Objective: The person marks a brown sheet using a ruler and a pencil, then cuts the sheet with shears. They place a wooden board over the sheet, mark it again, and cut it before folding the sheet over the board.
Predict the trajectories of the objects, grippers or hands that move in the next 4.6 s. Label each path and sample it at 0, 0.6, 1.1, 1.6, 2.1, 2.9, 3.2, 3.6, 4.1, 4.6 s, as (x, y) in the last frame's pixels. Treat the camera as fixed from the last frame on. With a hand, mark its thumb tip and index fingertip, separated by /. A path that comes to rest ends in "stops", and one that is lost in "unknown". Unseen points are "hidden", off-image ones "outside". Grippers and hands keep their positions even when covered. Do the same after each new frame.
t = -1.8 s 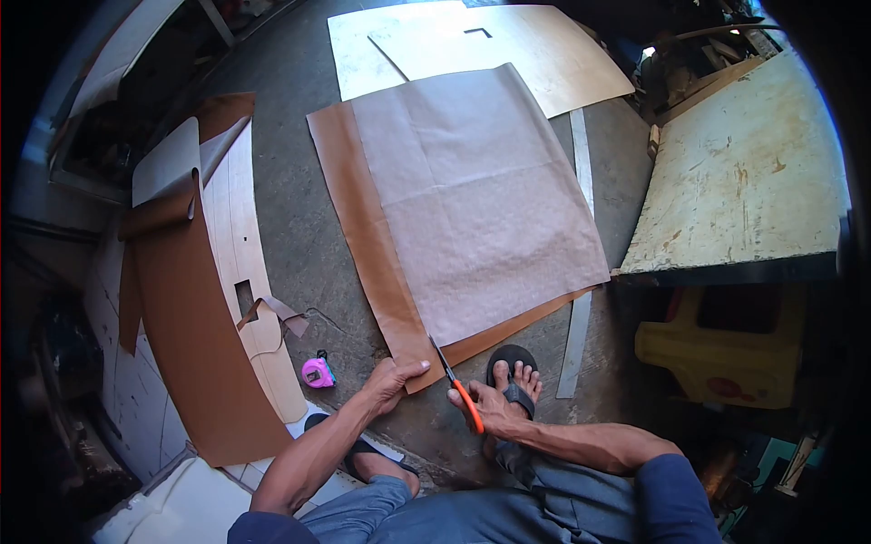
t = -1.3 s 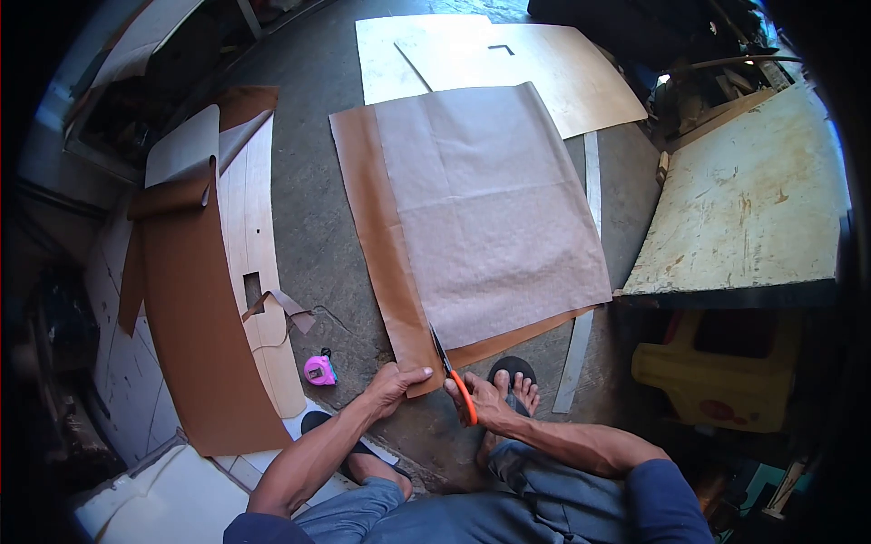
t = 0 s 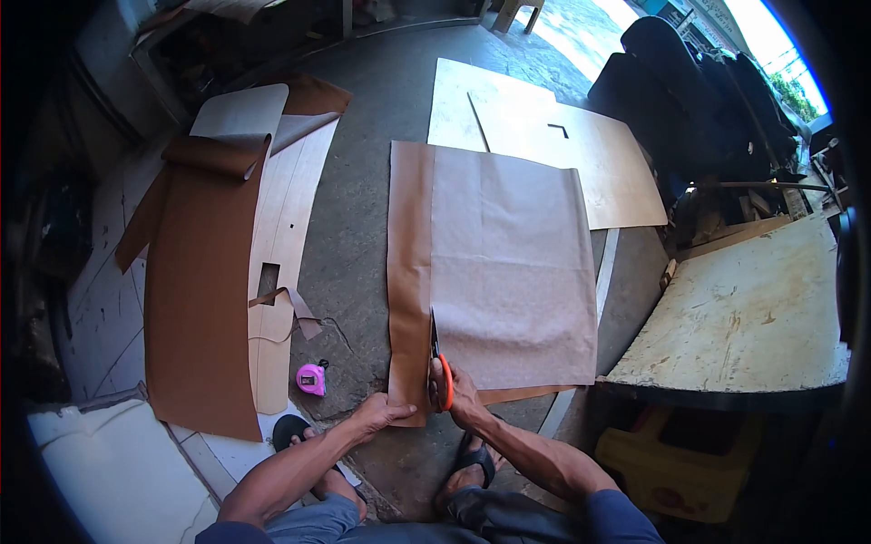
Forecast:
orange-handled shears: (440, 362) (442, 333) (439, 320) (442, 294) (442, 277) (444, 251) (443, 240) (442, 223) (446, 189) (446, 160)
large brown vinyl sheet: (508, 269) (508, 267) (508, 265) (507, 264) (515, 266) (518, 262) (519, 260) (518, 256) (519, 250) (522, 245)
brown vinyl offcut strip: (409, 283) (411, 282) (411, 282) (413, 283) (405, 279) (395, 284) (394, 281) (391, 281) (387, 285) (385, 287)
right hand: (437, 361)/(432, 378) (438, 330)/(429, 352) (437, 314)/(428, 335) (440, 289)/(425, 312) (441, 269)/(433, 294) (439, 241)/(432, 269) (438, 228)/(433, 254) (435, 215)/(432, 241) (442, 180)/(434, 208) (442, 151)/(437, 180)

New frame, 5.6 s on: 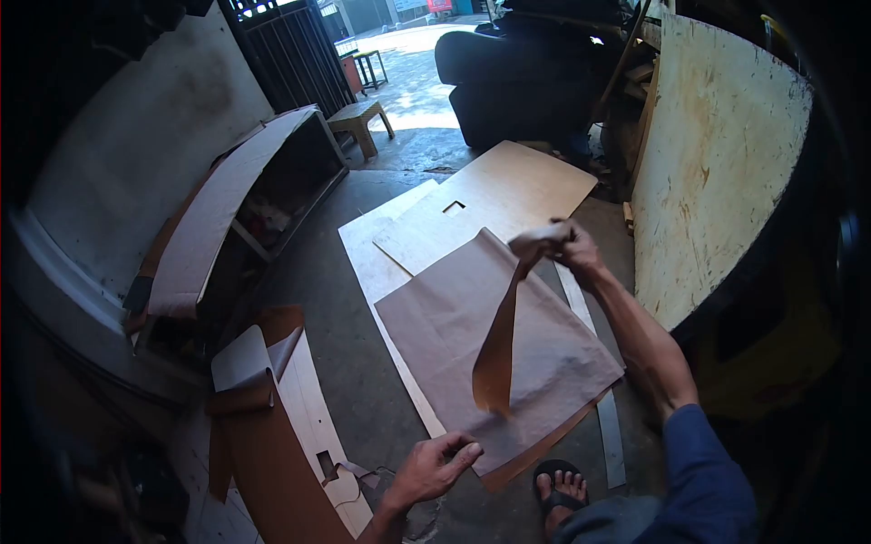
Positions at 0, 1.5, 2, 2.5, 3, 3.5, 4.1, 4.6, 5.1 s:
large brown vinyl sheet: (483, 347) (470, 401) (411, 493) (376, 513) (379, 514) (371, 512) (368, 517) (374, 510) (415, 483)
brown vinyl offcut strip: (504, 326) (608, 214) stops
plywood board with square hole: (487, 207) (487, 207) (487, 207) (473, 221) (452, 259) (482, 320) (441, 311) (411, 213) (411, 213)
left hand: (478, 449)/(474, 451) (462, 477)/(466, 473) outside outside outside outside outside (285, 542)/(300, 523) outside
right hand: (570, 259)/(584, 250) (520, 316)/(525, 303) (474, 268)/(484, 279) (441, 308)/(447, 282) (446, 369)/(420, 358) (559, 393)/(570, 393) (551, 295)/(564, 295) (506, 333)/(510, 311) (293, 532)/(280, 505)

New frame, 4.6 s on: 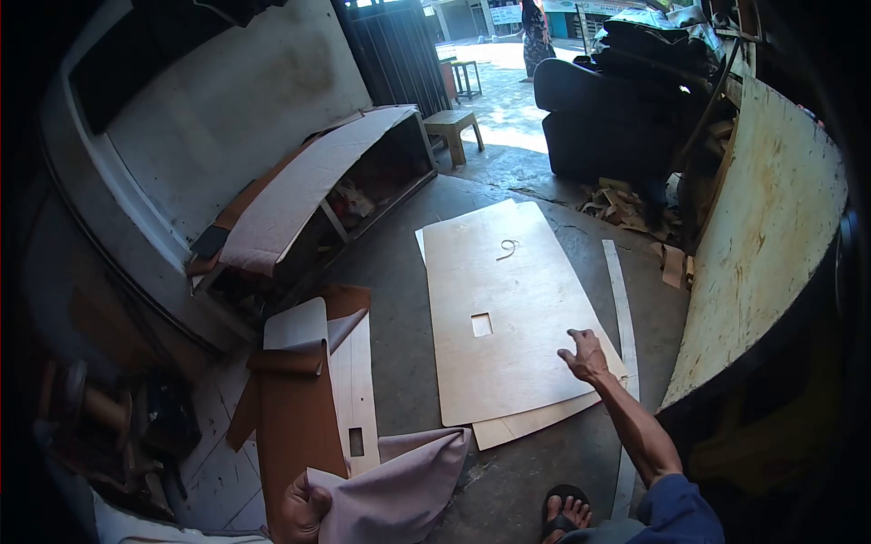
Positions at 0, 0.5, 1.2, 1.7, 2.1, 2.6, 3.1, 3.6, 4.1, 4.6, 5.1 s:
large brown vinyl sheet: (395, 490) (428, 484) (437, 390) (456, 327) (476, 296) (529, 293) (452, 310) (455, 343) (458, 327) (476, 171) (506, 339)
left hand: (316, 493)/(332, 480) (287, 482)/(285, 483) (326, 362)/(312, 341) (385, 231)/(396, 219) (373, 226)/(376, 214) (539, 261)/(518, 220) (409, 212)/(363, 172) (431, 267)/(417, 246) (348, 208)/(353, 202) (243, 159)/(242, 147) (342, 386)/(355, 382)
right hand: (560, 355)/(567, 336) (350, 476)/(345, 450) (358, 336)/(375, 309) (508, 248)/(505, 229) (547, 210)/(550, 201) (503, 158)/(505, 187) (526, 158)/(528, 191) (546, 306)/(528, 269) (546, 176)/(539, 175) (659, 89)/(650, 70) (675, 318)/(659, 319)

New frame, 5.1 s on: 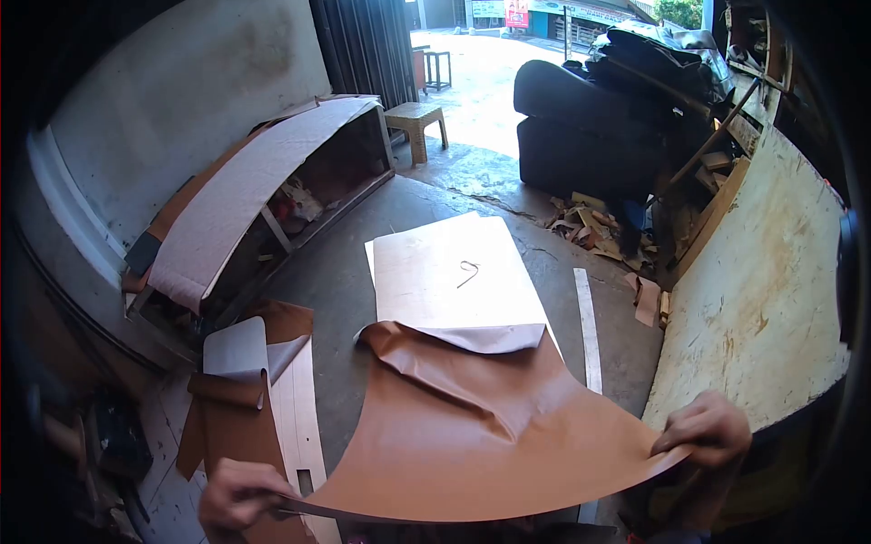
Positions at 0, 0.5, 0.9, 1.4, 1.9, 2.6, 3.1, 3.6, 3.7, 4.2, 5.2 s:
large brown vinyl sheet: (470, 428) (441, 230) (457, 289) (457, 320) (462, 344) (473, 335) stops
long panel with brown vinyl cover: (234, 422) (234, 422) (234, 422) (234, 422) (234, 422) (234, 422) (225, 465) (209, 453) (197, 446) (186, 436) (249, 441)
left hand: (283, 493)/(297, 493) (238, 86)/(240, 84) (268, 387)/(266, 379) (400, 446)/(397, 443) (408, 473)/(405, 470) (425, 461)/(415, 458) (294, 500)/(275, 495) (234, 495)/(225, 479) (210, 492)/(200, 477) (193, 489)/(184, 479) (311, 357)/(299, 339)
right hand: (672, 446)/(654, 445) (594, 53)/(587, 39) (669, 340)/(656, 316) (569, 418)/(562, 406) (574, 444)/(569, 427) (543, 450)/(534, 443) (489, 508)/(511, 502) (489, 508)/(511, 503) (489, 508)/(511, 503) (475, 485)/(491, 491) (470, 483)/(467, 467)

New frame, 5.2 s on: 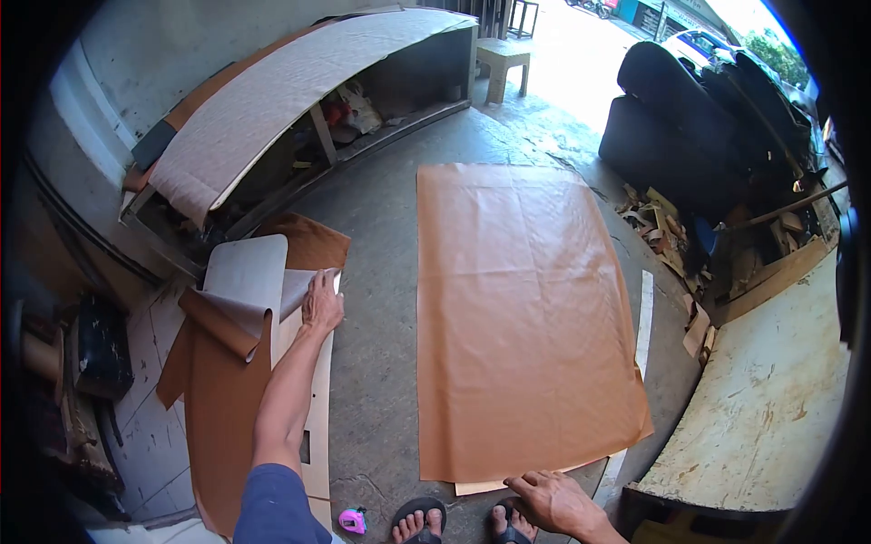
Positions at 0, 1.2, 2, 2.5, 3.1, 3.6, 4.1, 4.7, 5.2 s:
textured brown vinyl sheet: (308, 265) (590, 467) (520, 443) (495, 484) outside outside (651, 22) (499, 296) (501, 349)
right hand: (516, 502)/(515, 483) outside/(618, 414) (516, 480)/(503, 469) outside outside/(573, 470) outside unknown

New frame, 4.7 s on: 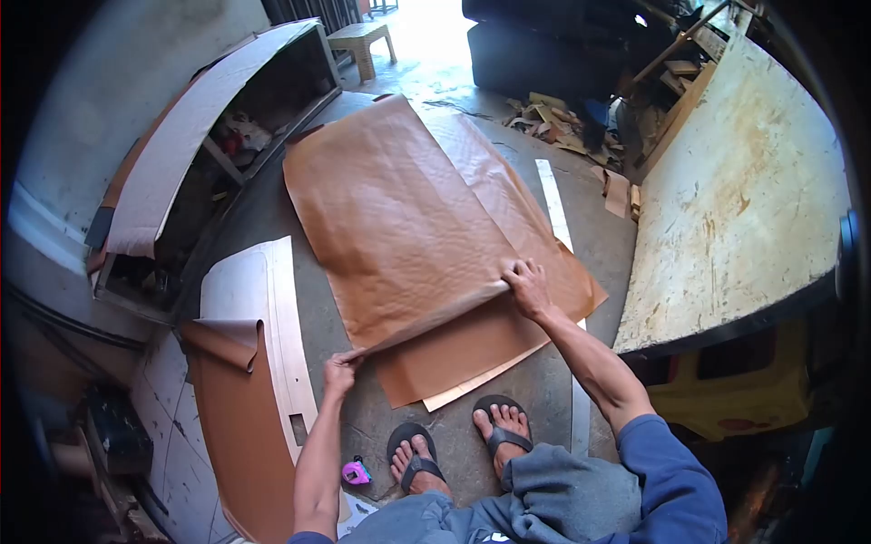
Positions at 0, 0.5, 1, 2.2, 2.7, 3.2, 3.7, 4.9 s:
textured brown vinyl sheet: (395, 224) (415, 267) (408, 261) (413, 255) (413, 265) (418, 265) (411, 265) (409, 266)
left hand: (358, 357)/(356, 348) (363, 380)/(365, 371) (331, 278)/(323, 288) (339, 262)/(331, 266) (386, 363)/(369, 366) (388, 363)/(386, 363) stops
right hand: (511, 284)/(504, 279) (536, 312)/(531, 300) (482, 238)/(498, 235) (493, 232)/(507, 228) (513, 261)/(525, 249) (515, 266)/(525, 259) (436, 265)/(438, 245) (478, 309)/(484, 280)

